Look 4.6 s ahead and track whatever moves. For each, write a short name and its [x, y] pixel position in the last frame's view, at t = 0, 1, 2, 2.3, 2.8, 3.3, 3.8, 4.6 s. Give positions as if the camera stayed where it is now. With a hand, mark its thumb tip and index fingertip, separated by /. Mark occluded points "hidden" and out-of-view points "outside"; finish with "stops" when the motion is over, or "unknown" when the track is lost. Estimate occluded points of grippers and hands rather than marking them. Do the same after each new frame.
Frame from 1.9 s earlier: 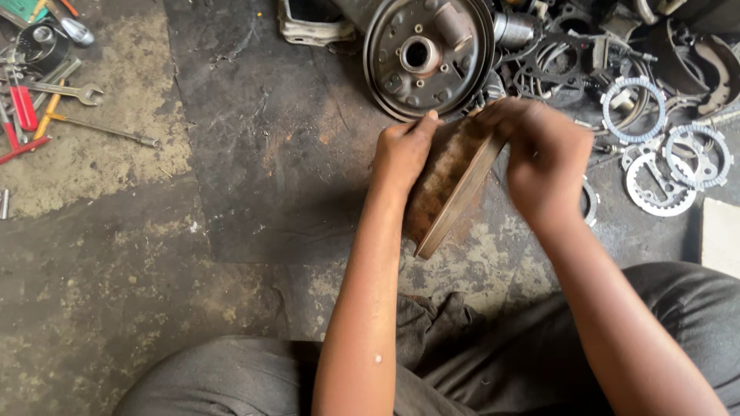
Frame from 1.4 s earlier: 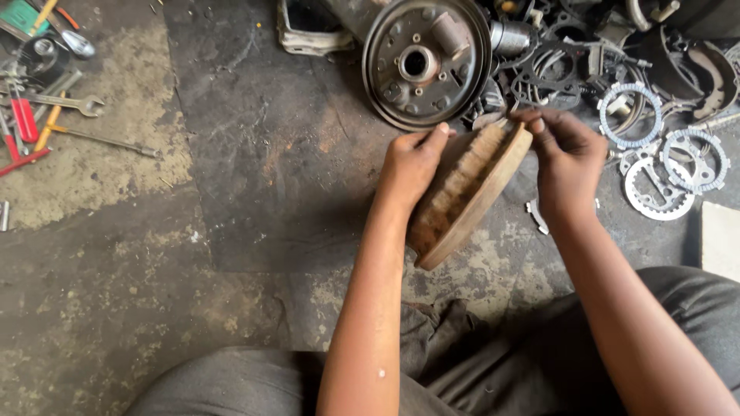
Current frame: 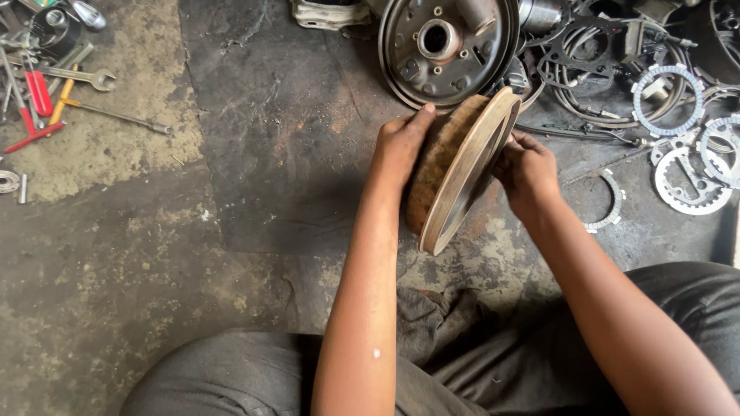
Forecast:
rusty finned brake drum: [462, 171] [469, 177] [462, 180] [466, 181] [475, 185] [487, 188] [480, 186] [483, 193]
left hand: [431, 104]/[444, 114] [442, 111]/[452, 127] [441, 114]/[452, 128] [444, 116]/[455, 128] [455, 118]/[462, 123] [464, 120]/[470, 127] [459, 120]/[470, 125] [467, 124]/[472, 125]
right hand: [506, 134]/[497, 133] [539, 107]/[527, 102] [547, 115]/[520, 109] [551, 120]/[517, 128] [559, 136]/[534, 122] [595, 106]/[542, 114] [567, 119]/[528, 121] [580, 131]/[544, 135]

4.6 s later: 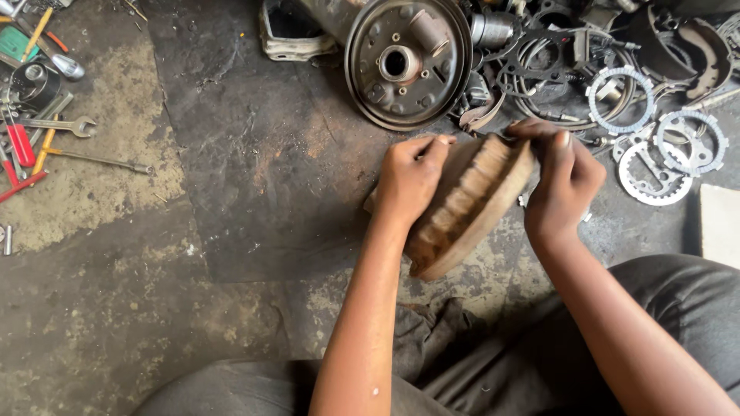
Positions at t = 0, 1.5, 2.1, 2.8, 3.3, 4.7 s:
rusty finned brake drum: [467, 205] [416, 161] [393, 163] [388, 187] [421, 181] [438, 201]
dark grey rag: [434, 332] [434, 332] [434, 332] [434, 332] [416, 375] [492, 192]
left hand: [444, 137]/[451, 136] [371, 121]/[390, 140] [409, 150]/[412, 171] [410, 156]/[413, 179] [384, 130]/[400, 146] [413, 141]/[416, 141]
right hand: [557, 138]/[522, 142] [538, 158]/[537, 172] outside/[450, 399] outside [450, 356]/[431, 327] [500, 170]/[490, 131]

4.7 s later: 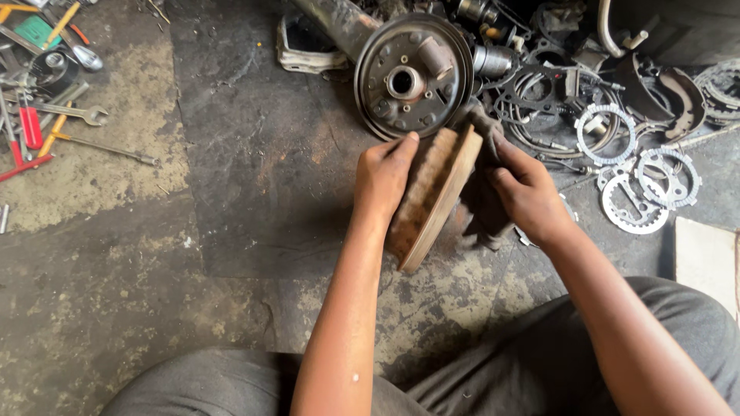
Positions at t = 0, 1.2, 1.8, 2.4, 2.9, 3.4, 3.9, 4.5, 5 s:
rusty finned brake drum: [434, 196] [429, 201] [453, 208] [423, 141] [451, 185] [433, 180] [424, 161] [429, 166] [433, 195]
dark grey rag: [486, 185] [485, 143] [503, 150] [433, 225] [509, 150] [446, 238] [466, 177] [440, 218] [473, 135]
left hand: [414, 136]/[416, 139] [418, 129]/[421, 139] [425, 139]/[429, 126] [384, 105]/[387, 112] [432, 137]/[437, 117] [396, 134]/[395, 146] [389, 114]/[396, 111] [402, 129]/[398, 127] [401, 131]/[404, 127]
right hand: [493, 172]/[486, 135] [469, 246]/[449, 194] [494, 171]/[493, 152] [439, 253]/[440, 239] [488, 181]/[492, 158] [444, 256]/[435, 238] [468, 202]/[452, 186] [442, 236]/[426, 224] [473, 177]/[474, 159]

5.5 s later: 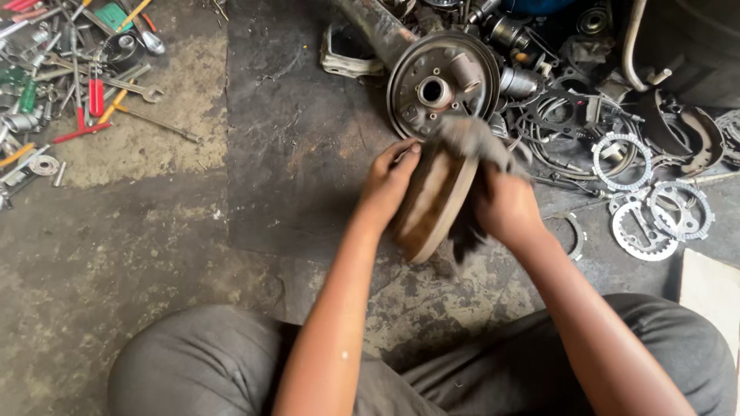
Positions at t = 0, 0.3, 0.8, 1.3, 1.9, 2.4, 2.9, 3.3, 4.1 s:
rusty finned brake drum: [436, 201] [449, 191] [427, 186] [417, 179] [412, 199] [412, 198] [423, 206] [430, 210] [430, 209]
dark grey rag: [478, 148] [492, 135] [454, 164] [420, 242] [504, 233] [440, 307] stops
left hand: [412, 149]/[423, 150] [423, 130]/[423, 136] [395, 141]/[406, 133] [381, 150]/[401, 156] [385, 150]/[402, 165] [383, 149]/[398, 160] [403, 149]/[421, 160] [416, 148]/[430, 160] [416, 148]/[431, 158]
right hand: [481, 187]/[483, 165] [485, 177]/[488, 148] [451, 200]/[446, 173] [451, 270]/[435, 257] [553, 214]/[506, 186] [464, 312]/[459, 302] [488, 219]/[485, 199] [484, 213]/[490, 188] [497, 191]/[496, 195]

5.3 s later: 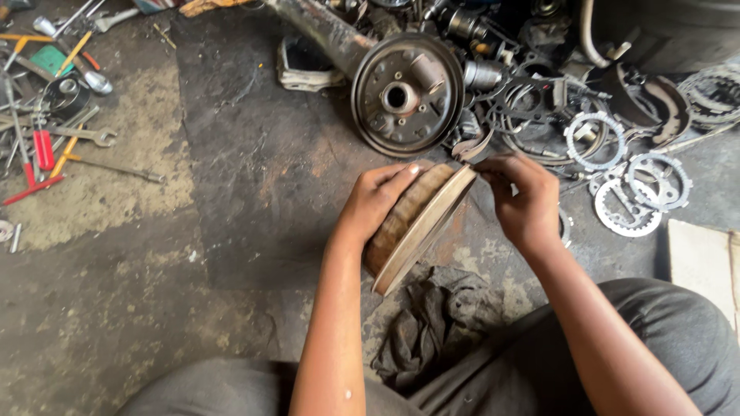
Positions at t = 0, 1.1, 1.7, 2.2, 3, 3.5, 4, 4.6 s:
right hand: [486, 171]/[480, 163] [494, 177]/[489, 172] [497, 181]/[493, 176] [492, 176]/[485, 169] [496, 171]/[490, 165] [503, 185]/[494, 176] [495, 174]/[485, 170] [491, 181]/[490, 174]

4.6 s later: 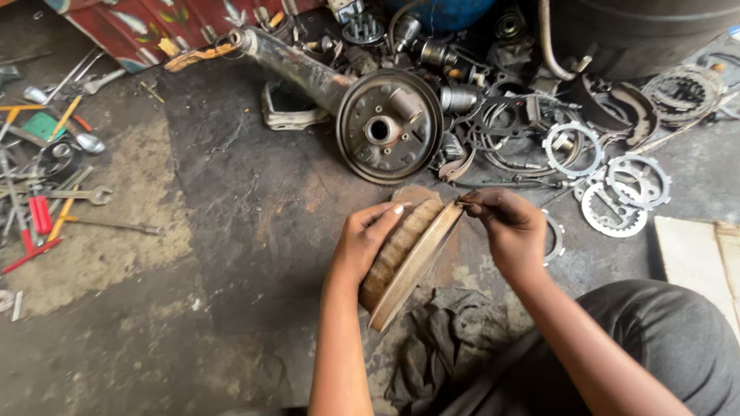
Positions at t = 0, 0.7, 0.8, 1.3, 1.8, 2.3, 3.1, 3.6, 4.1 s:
left hand: [396, 210]/[407, 208] [391, 208]/[403, 207] [391, 210]/[402, 210] [386, 209]/[399, 206] [387, 211]/[399, 208] [385, 215]/[395, 212] [379, 216]/[394, 216] [385, 216]/[396, 213] [385, 219]/[400, 215]
right hand: [474, 207]/[471, 201] [472, 210]/[466, 207] [472, 208]/[462, 200] [470, 205]/[462, 201] [469, 201]/[464, 198] [462, 204]/[460, 200] [465, 222]/[463, 221] [462, 206]/[461, 206] [465, 207]/[462, 204]

